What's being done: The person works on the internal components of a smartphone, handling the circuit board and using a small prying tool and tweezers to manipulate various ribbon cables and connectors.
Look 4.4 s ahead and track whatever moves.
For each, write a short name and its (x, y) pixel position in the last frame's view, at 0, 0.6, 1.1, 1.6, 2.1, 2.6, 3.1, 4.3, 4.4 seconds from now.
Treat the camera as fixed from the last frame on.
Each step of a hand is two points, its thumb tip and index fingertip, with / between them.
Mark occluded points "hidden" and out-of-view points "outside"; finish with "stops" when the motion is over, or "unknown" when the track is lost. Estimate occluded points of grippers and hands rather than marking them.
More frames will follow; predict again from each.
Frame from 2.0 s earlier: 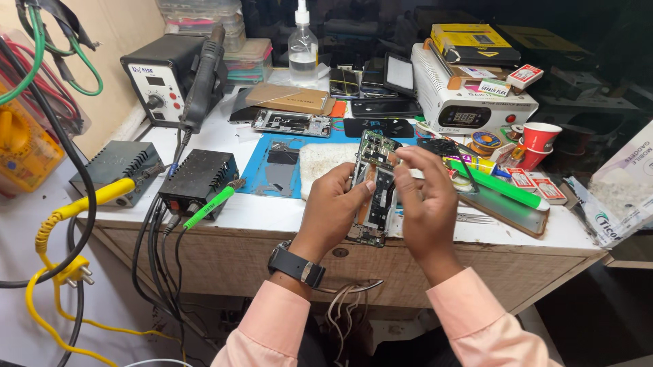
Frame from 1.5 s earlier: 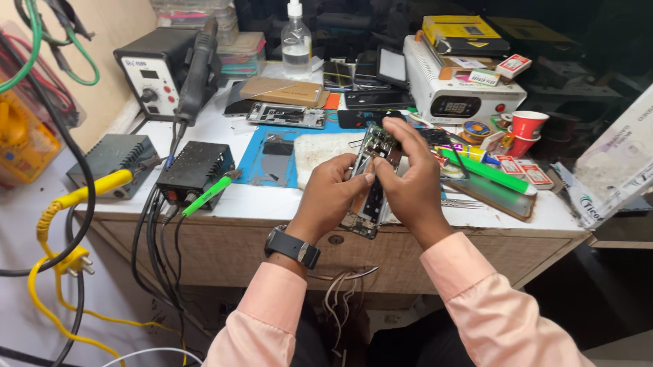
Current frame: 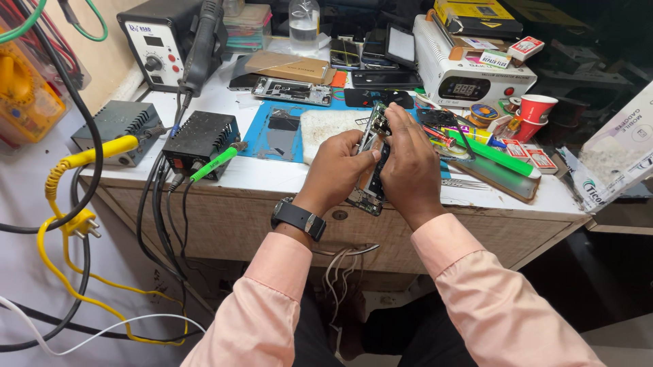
left hand: (377, 153)/(376, 154) (379, 154)/(370, 158) (377, 158)/(370, 162) (376, 156)/(372, 160) (378, 155)/(368, 162) (377, 153)/(374, 156) (375, 152)/(369, 157) (374, 145)/(376, 140) (374, 146)/(376, 139)
right hand: (394, 142)/(390, 109) (392, 142)/(388, 108) (398, 140)/(391, 112) (389, 145)/(390, 114) (389, 141)/(387, 111) (393, 143)/(387, 110) (399, 139)/(397, 105) (393, 135)/(404, 116) (393, 134)/(405, 117)

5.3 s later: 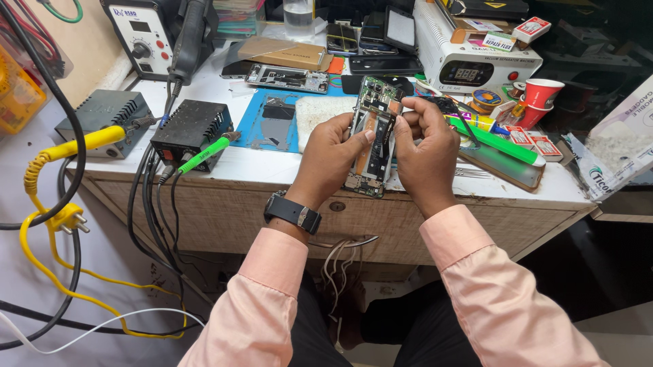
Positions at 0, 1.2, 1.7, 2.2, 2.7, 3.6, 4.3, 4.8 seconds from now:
opened smartphone with exposed circuit board: (372, 138) (376, 138) (381, 129) (394, 126) (414, 196) (411, 212) (420, 228) (422, 229)
left hand: (372, 132)/(378, 129) (374, 134)/(379, 130) (380, 131)/(379, 124) (384, 131)/(374, 106) (398, 177)/(398, 131) (396, 187)/(396, 149) (402, 199)/(400, 180) (405, 202)/(396, 187)
right hand: (397, 117)/(403, 103) (409, 116)/(414, 100) (397, 123)/(393, 112) (412, 120)/(405, 111) (440, 191)/(426, 174) (410, 261)/(394, 249) (421, 272)/(407, 267) (431, 274)/(415, 267)

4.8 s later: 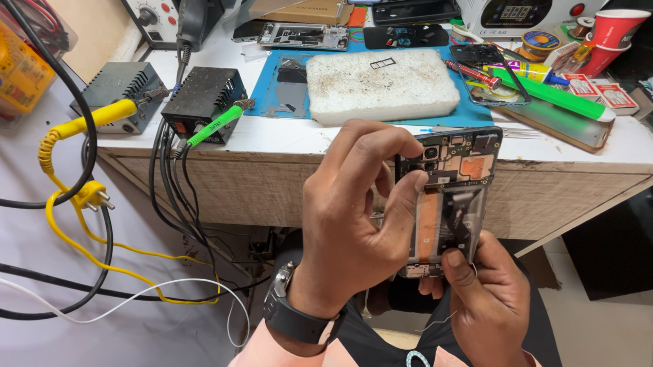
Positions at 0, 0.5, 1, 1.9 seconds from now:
opened smartphone with exposed circuit board: (445, 202) (447, 204) (454, 206) (429, 212)
left hand: (422, 171)/(410, 154) (421, 179)/(417, 136) (419, 185)/(422, 155) (418, 171)/(417, 150)
right hand: (457, 251)/(438, 243) (458, 253)/(437, 246) (454, 257)/(436, 246) (437, 259)/(423, 251)

